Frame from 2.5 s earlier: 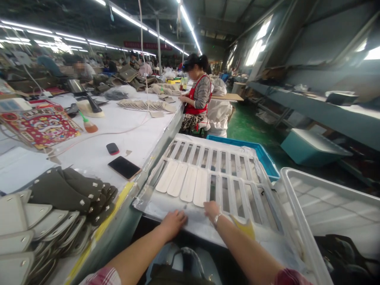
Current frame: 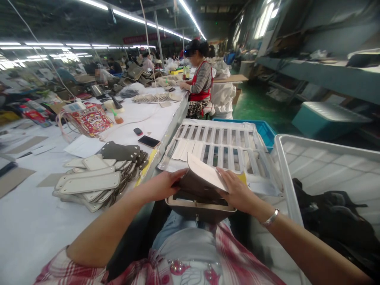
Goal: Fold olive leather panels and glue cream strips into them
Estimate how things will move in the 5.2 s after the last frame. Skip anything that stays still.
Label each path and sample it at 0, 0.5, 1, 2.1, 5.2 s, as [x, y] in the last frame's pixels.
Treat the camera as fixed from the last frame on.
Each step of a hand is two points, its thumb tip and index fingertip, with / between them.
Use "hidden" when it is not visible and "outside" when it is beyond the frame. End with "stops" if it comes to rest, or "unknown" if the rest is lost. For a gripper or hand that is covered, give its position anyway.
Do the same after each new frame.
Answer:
olive leather bag body: [201, 206] [203, 206] [205, 207] [204, 206] [210, 207]
cream strip: [206, 173] [202, 195] [204, 196] [204, 203] [207, 199]
right hand: [219, 189]/[217, 169] [218, 197]/[207, 174] [210, 192]/[200, 181] [214, 193]/[206, 176] unknown

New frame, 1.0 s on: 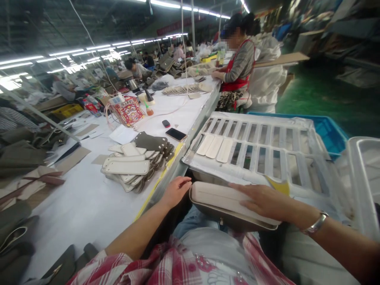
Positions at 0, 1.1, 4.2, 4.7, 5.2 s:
olive leather bag body: [233, 214] [231, 218] [238, 221] [238, 223] [221, 221]
left hand: [190, 184]/[192, 181] [235, 235]/[243, 206] [196, 190]/[190, 199] stops
right hand: [243, 201]/[230, 184] [249, 202]/[238, 180] unknown

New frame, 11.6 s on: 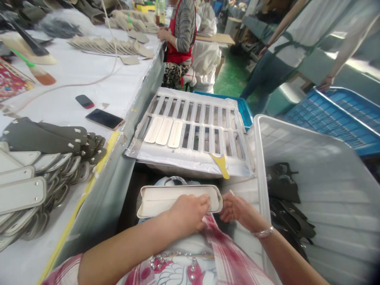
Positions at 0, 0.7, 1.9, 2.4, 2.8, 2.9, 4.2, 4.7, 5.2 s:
left hand: [205, 225]/[209, 205] [209, 228]/[210, 204] [146, 199]/[138, 201] [172, 190]/[173, 179] [192, 192]/[200, 194] [194, 193]/[201, 195] [168, 198]/[184, 192] [145, 197]/[161, 191] [148, 202]/[153, 188]
right hand: [224, 192]/[219, 204] [219, 193]/[220, 203] [210, 201]/[219, 202] [212, 192]/[211, 185] [207, 191]/[199, 189] [207, 191]/[199, 190] [191, 190]/[182, 191] [168, 187]/[164, 190] unknown

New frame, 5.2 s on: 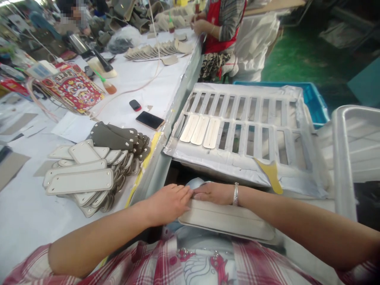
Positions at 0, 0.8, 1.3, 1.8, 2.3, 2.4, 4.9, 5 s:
olive leather bag body: [226, 222] [222, 229] [221, 225] [220, 220] [220, 220] [218, 218] [232, 228] [231, 222]
cream strip: [226, 220] [222, 223] [222, 220] [220, 216] [221, 215] [219, 213] [235, 220] [233, 216]
left hand: [187, 208]/[191, 194] [251, 250]/[245, 246] [246, 239]/[245, 240] [246, 231]/[244, 232] [215, 228]/[208, 227] [215, 224]/[209, 225] [237, 243]/[241, 201] [235, 239]/[241, 200]

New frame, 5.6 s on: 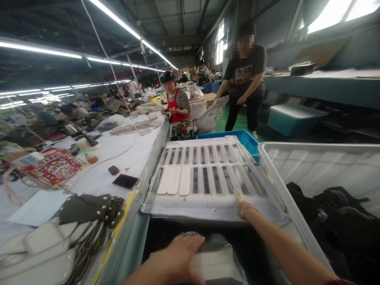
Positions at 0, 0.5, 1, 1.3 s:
olive leather bag body: [199, 268] [192, 278] [190, 274] [189, 271]
cream strip: [201, 261] [192, 268] [190, 265] [190, 264]
yellow plastic scraper: [248, 223] [263, 247] [241, 248] [237, 250]
left hand: outside/[206, 238] [214, 250]/[220, 242] [219, 250]/[232, 247] [217, 251]/[227, 251]

